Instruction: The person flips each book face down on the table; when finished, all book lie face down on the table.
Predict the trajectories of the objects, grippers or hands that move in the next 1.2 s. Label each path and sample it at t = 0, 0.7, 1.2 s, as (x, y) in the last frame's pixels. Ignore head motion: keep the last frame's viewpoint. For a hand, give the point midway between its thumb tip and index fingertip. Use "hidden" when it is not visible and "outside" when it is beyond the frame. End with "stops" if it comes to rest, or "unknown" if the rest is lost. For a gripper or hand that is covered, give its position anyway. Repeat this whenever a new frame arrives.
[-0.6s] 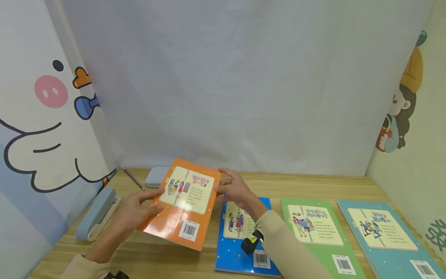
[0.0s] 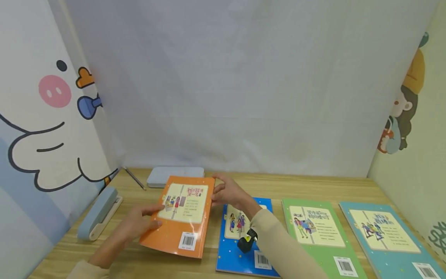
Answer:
left hand: (164, 209) (165, 218) (164, 219)
right hand: (210, 183) (207, 191) (206, 194)

